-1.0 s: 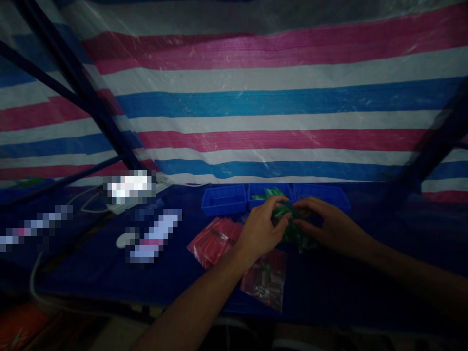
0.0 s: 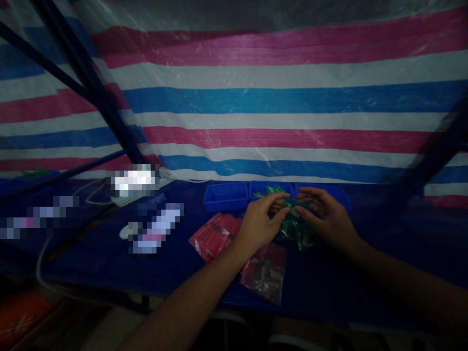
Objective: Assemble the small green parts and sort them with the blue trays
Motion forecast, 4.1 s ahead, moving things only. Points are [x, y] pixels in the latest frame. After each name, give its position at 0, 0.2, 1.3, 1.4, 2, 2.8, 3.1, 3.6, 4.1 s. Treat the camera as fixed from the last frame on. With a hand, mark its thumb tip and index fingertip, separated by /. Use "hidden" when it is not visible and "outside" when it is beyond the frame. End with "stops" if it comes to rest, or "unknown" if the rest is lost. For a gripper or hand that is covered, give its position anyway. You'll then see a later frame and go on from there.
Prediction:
small green zip bag: [290, 205] [289, 205] [290, 204] [289, 203] [291, 205] [290, 201] [288, 202] [319, 162] [273, 192]
left hand: [289, 210]/[292, 198] [288, 210]/[288, 198] [296, 216]/[294, 207] [288, 209]/[288, 209] [286, 209]/[293, 205] [293, 207]/[290, 216] [291, 209]/[292, 208] [305, 243]/[300, 217] [293, 232]/[297, 225]
right hand: [298, 210]/[301, 192] [296, 210]/[299, 204] [302, 206]/[299, 203] [303, 205]/[300, 201] [303, 210]/[301, 208] [304, 212]/[296, 207] [303, 214]/[292, 208] [313, 195]/[322, 164] [292, 209]/[280, 199]

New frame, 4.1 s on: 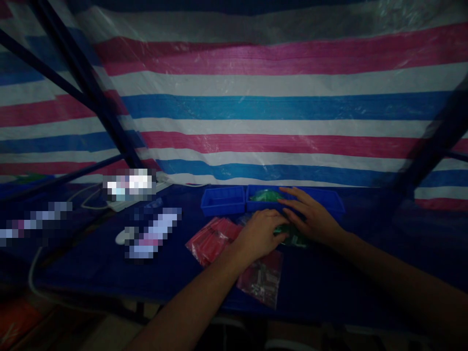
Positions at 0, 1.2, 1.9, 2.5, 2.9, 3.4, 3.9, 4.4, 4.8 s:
small green zip bag: [286, 232] [300, 203] [286, 206] [288, 206] [285, 209] [287, 206] [285, 205] [289, 213] [282, 211]
left hand: [289, 236]/[292, 228] [293, 221]/[295, 201] [284, 211]/[282, 201] [276, 211]/[284, 210] [291, 217]/[291, 211] [283, 210]/[284, 213] [286, 212]/[281, 199] [276, 210]/[283, 209] [288, 217]/[290, 209]
right hand: [287, 213]/[275, 203] [297, 206]/[301, 203] [293, 212]/[295, 208] [302, 209]/[296, 209] [301, 210]/[293, 212] [295, 210]/[297, 196] [293, 214]/[292, 205] [300, 210]/[295, 210] [298, 213]/[290, 210]

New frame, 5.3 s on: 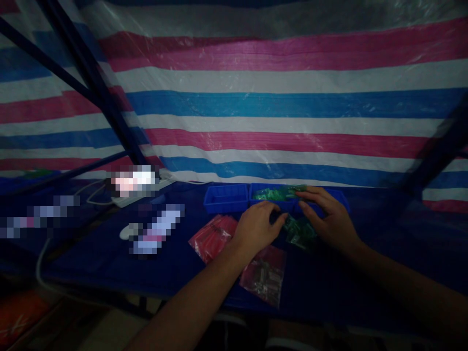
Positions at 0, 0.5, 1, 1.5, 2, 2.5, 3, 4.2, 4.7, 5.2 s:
small green zip bag: [295, 192] [273, 194] hidden hidden hidden hidden hidden hidden hidden hidden
small blue zip bag: hidden hidden [260, 222] [261, 222] [268, 209] [285, 209] [286, 207] [287, 212] [286, 207] [282, 209]
left hand: [289, 217]/[284, 211] [283, 227]/[283, 220] [254, 209]/[251, 209] [252, 216]/[258, 217] [268, 208]/[272, 199] [285, 215]/[285, 205] [284, 210]/[293, 209] [287, 214]/[292, 211] [282, 209]/[288, 205] [290, 214]/[285, 206]
right hand: [301, 206]/[293, 197] [287, 215]/[279, 201] [289, 219]/[281, 200] [285, 230]/[276, 212] [286, 227]/[281, 206] [292, 214]/[293, 208] [296, 213]/[295, 213] [294, 216]/[293, 211] [299, 214]/[291, 214] [295, 215]/[291, 207]

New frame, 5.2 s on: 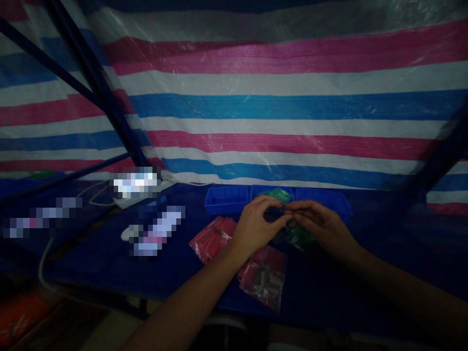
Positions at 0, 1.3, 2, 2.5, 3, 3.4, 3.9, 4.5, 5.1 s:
small blue zip bag: [283, 212] [285, 215] [286, 215] [291, 209] [292, 206] [305, 199] hidden hidden hidden
red zip bag of parts: [264, 278] [264, 278] [264, 278] [264, 278] [264, 278] [264, 278] [273, 278] [300, 219] [295, 215]
left hand: [291, 217]/[286, 209] [289, 223]/[291, 214] [292, 223]/[293, 221] [289, 218]/[295, 212] [285, 213]/[290, 213] [278, 208]/[278, 201] [282, 327]/[291, 317] [291, 207]/[291, 192] [292, 216]/[290, 199]
right hand: [296, 217]/[292, 209] [292, 221]/[289, 214] [293, 221]/[291, 213] [298, 214]/[301, 209] [298, 215]/[298, 204] [313, 203]/[306, 199] [303, 211]/[301, 207] [305, 217]/[299, 199] [300, 213]/[302, 204]

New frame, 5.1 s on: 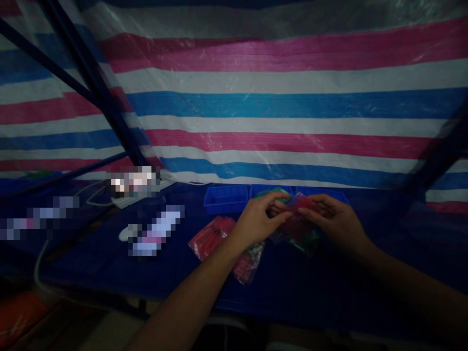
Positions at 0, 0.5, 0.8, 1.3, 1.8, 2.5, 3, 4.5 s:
red zip bag of parts: [295, 214] [296, 212] [296, 212] [296, 212] [296, 215] [293, 208] [299, 203] [232, 192]
left hand: [292, 216]/[291, 198] [285, 212]/[285, 197] [289, 216]/[287, 197] [290, 214]/[289, 194] [290, 206]/[291, 198] [290, 217]/[290, 196] [293, 217]/[287, 195] [224, 190]/[224, 177]
right hand: [301, 213]/[302, 203] [299, 213]/[299, 204] [298, 213]/[299, 209] [299, 213]/[299, 209] [300, 210]/[301, 209] [298, 213]/[298, 208] [301, 209]/[303, 208] [303, 211]/[298, 218]

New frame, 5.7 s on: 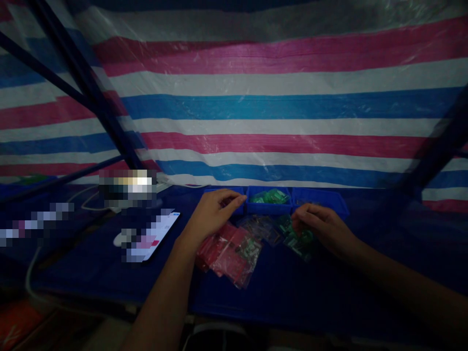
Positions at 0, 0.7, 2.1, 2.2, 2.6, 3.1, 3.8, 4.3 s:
red zip bag of parts: [238, 255] [243, 257] [274, 204] [276, 205] [281, 209] [280, 208] [282, 217] [283, 218]
left hand: [246, 202]/[246, 206] [253, 253]/[258, 250] [277, 198]/[272, 187] [280, 200]/[276, 190] [292, 210]/[290, 201] [286, 212]/[281, 193] [283, 211]/[280, 204] [281, 207]/[286, 202]
right hand: [299, 214]/[295, 222] [298, 215]/[296, 224] [304, 212]/[292, 193] [300, 213]/[293, 194] [295, 217]/[293, 214] [297, 211]/[296, 210] [295, 214]/[294, 214] [295, 213]/[292, 214]

